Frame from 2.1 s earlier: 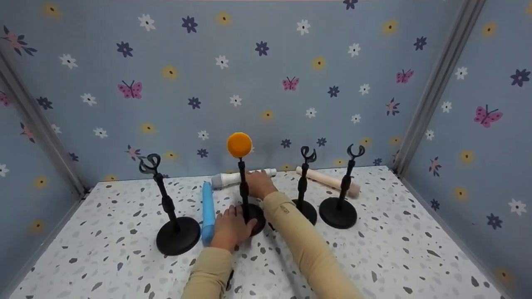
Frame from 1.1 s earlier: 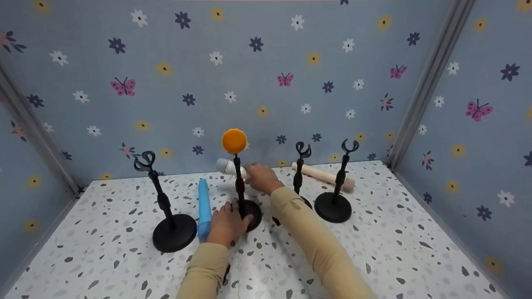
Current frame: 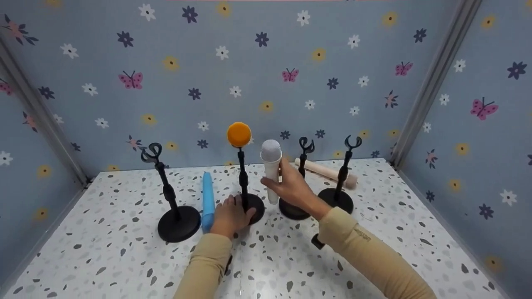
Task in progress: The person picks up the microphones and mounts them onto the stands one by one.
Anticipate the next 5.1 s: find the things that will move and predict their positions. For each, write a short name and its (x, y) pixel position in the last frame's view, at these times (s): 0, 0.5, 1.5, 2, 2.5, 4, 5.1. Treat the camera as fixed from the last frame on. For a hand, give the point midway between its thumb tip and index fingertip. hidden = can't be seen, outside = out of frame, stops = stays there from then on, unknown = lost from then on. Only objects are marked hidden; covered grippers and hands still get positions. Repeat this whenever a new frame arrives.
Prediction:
white microphone: (272, 168) (314, 175) (337, 181) (342, 180) (348, 181) (347, 182) (335, 184)
black microphone stand: (301, 174) (301, 174) (301, 174) (301, 174) (301, 174) (301, 179) (289, 198)
left hand: (240, 198) (240, 197) (240, 198) (240, 204) (268, 202) (293, 192) (283, 210)
right hand: (260, 165) (299, 173) (320, 179) (326, 180) (330, 182) (329, 182) (318, 184)

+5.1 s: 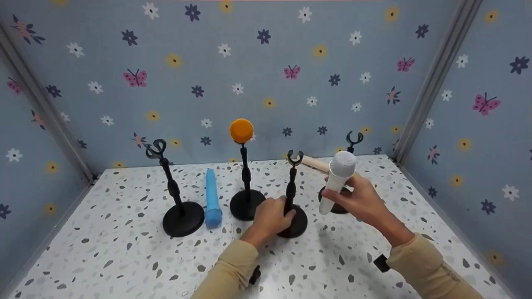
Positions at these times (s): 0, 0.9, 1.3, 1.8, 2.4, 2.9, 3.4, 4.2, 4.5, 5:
white microphone: (337, 179) (327, 176) (331, 172) (342, 162) (335, 149) (306, 148) (312, 150) (298, 153) (299, 153) (293, 144)
black microphone stand: (291, 193) (282, 202) stops
left hand: (285, 205) (281, 211) (281, 211) (281, 193) (285, 196) (289, 185) stops
right hand: (319, 179) (307, 179) (311, 174) (319, 164) (307, 149) (281, 152) (287, 151) (273, 160) (275, 158) (271, 155)

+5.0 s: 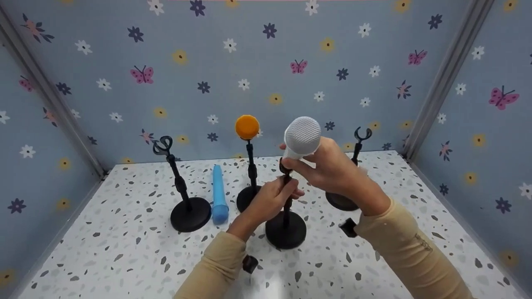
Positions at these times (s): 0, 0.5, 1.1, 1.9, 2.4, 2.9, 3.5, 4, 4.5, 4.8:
white microphone: (299, 140) (302, 148) (298, 154) (298, 160) (293, 162) stops
right hand: (277, 151) (277, 157) (275, 161) (280, 159) (278, 161) (297, 161) (296, 212) (278, 223) stops

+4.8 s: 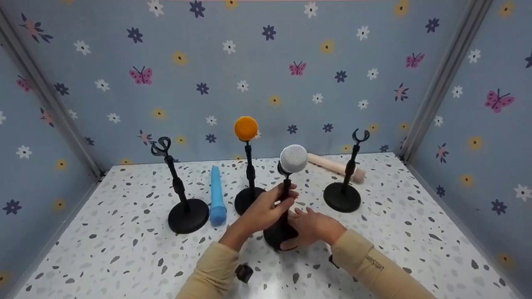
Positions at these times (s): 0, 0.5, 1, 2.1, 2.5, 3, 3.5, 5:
white microphone: (293, 159) (295, 159) (295, 160) (297, 151) (298, 143) (297, 138) stops
left hand: (291, 190) (289, 195) (286, 195) (286, 186) (286, 179) stops

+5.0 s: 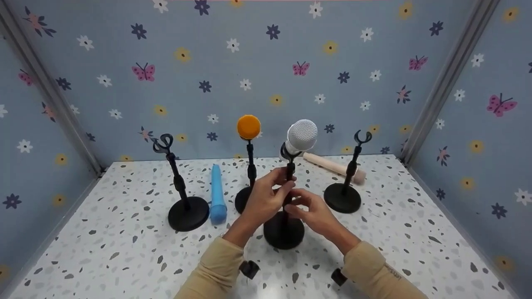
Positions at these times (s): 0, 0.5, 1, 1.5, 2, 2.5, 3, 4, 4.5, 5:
white microphone: (300, 138) (300, 138) (298, 137) (297, 138) (298, 138) (295, 136) (290, 140) (288, 140) (288, 140) (293, 135)
left hand: (289, 175) (289, 176) (289, 175) (286, 178) (284, 179) (284, 180) (284, 178) (266, 228) (266, 228) (272, 223)
right hand: (278, 195) (278, 194) (276, 194) (274, 195) (271, 197) (271, 198) (271, 199) (282, 229) (282, 229) (286, 223)

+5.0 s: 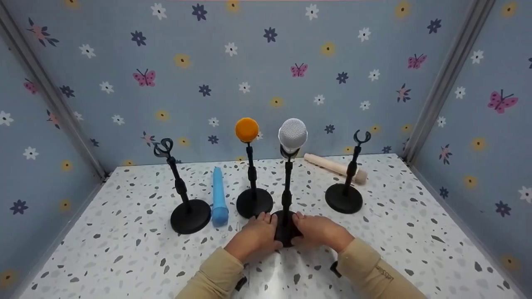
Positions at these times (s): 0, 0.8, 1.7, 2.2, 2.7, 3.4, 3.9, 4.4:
white microphone: (292, 136) (303, 122) (303, 109) stops
black microphone stand: (287, 197) (295, 180) (296, 166) stops
left hand: (273, 225) (282, 209) (282, 193) stops
right hand: (287, 225) (292, 207) (295, 191) (294, 187) (296, 188) (340, 189) (348, 169) (340, 170)

